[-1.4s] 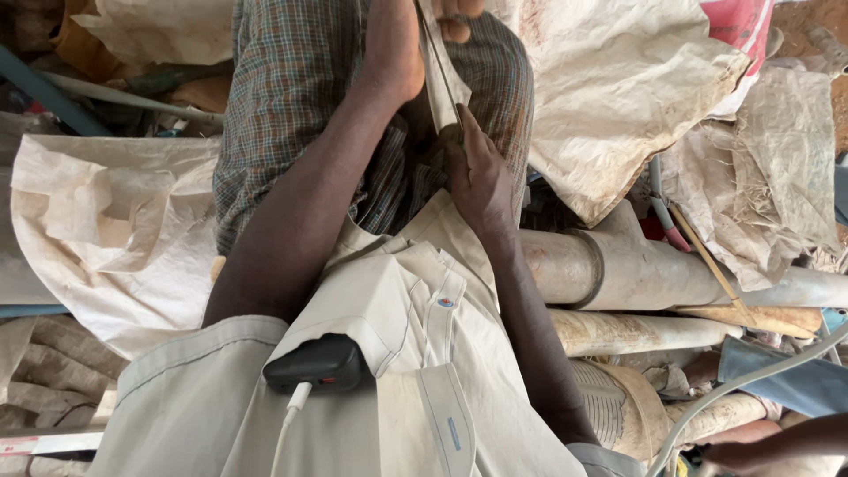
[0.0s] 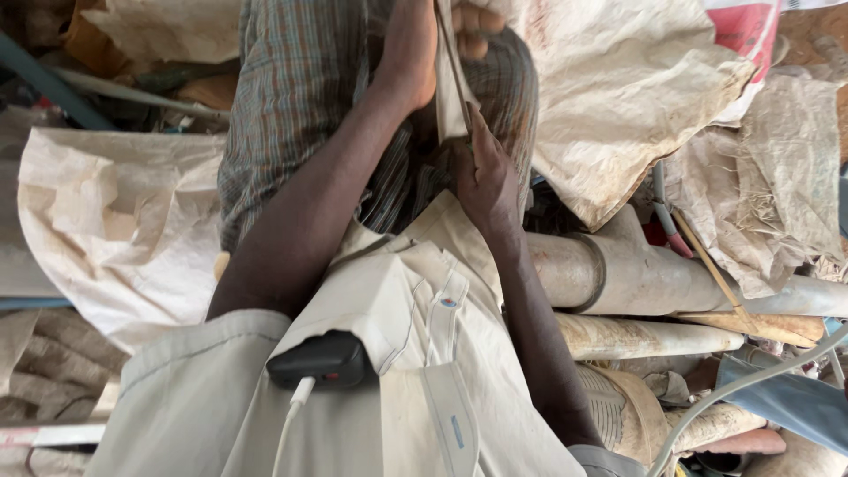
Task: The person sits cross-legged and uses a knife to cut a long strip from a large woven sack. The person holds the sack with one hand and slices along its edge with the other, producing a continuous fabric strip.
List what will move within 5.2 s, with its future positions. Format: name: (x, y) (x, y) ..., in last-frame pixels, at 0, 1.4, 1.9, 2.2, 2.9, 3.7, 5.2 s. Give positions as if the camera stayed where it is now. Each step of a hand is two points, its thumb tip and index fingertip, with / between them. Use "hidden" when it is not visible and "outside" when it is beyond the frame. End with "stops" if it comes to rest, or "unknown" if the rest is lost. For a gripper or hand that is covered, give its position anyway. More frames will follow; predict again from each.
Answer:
dark-bladed knife: (464, 95) (480, 93) (477, 95) (481, 95) (490, 102) (486, 96) (483, 101)
long off-white strip: (447, 46) (456, 49) (456, 52) (460, 48) (467, 16) (462, 12) (466, 31)
left hand: outside outside/(471, 1) outside/(476, 6) outside/(476, 4) outside outside outside/(496, 4)
right hand: (461, 137)/(474, 94) (469, 131)/(478, 96) (469, 132)/(484, 91) (474, 137)/(484, 99) (478, 129)/(487, 92) (479, 139)/(493, 99) (479, 137)/(491, 97)

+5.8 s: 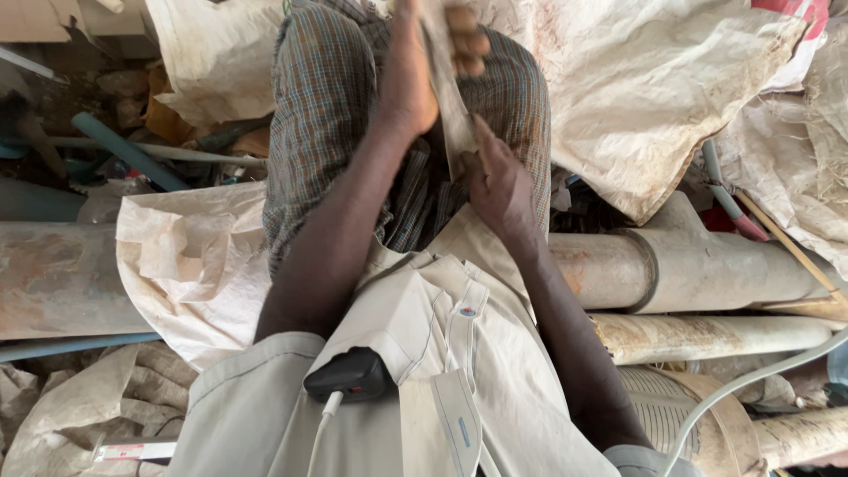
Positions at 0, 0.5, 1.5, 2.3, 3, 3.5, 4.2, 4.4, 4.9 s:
long off-white strip: (440, 56) (424, 58) (424, 62) (428, 60) (424, 63) (423, 59) (424, 57) (433, 59) (425, 56)
left hand: outside/(461, 20) outside outside/(440, 16) outside/(450, 9) outside/(449, 5) outside/(445, 5) outside/(442, 3) (395, 4)/(453, 3) outside/(443, 9)

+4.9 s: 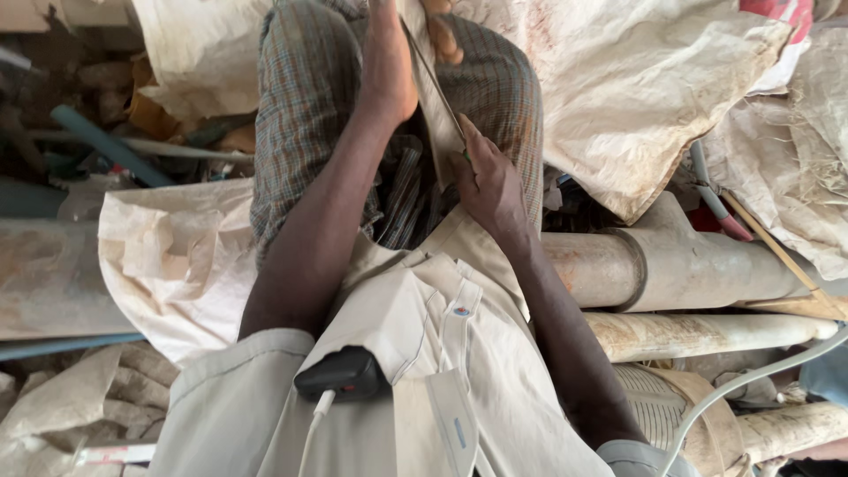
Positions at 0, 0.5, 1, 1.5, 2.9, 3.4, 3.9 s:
dark-bladed knife: (453, 117) (459, 111) (470, 135) (462, 153) (467, 150) (467, 139) (465, 142)
long off-white strip: (423, 56) (418, 56) (425, 60) (424, 81) (436, 93) stops
left hand: outside/(441, 10) outside/(433, 12) (400, 18)/(431, 10) (394, 33)/(441, 43) (401, 54)/(429, 43) stops
right hand: (459, 144)/(464, 105) (462, 146)/(465, 109) (470, 164)/(468, 125) (471, 175)/(469, 134) (471, 173)/(469, 134) (473, 168)/(468, 128) (472, 170)/(466, 134)

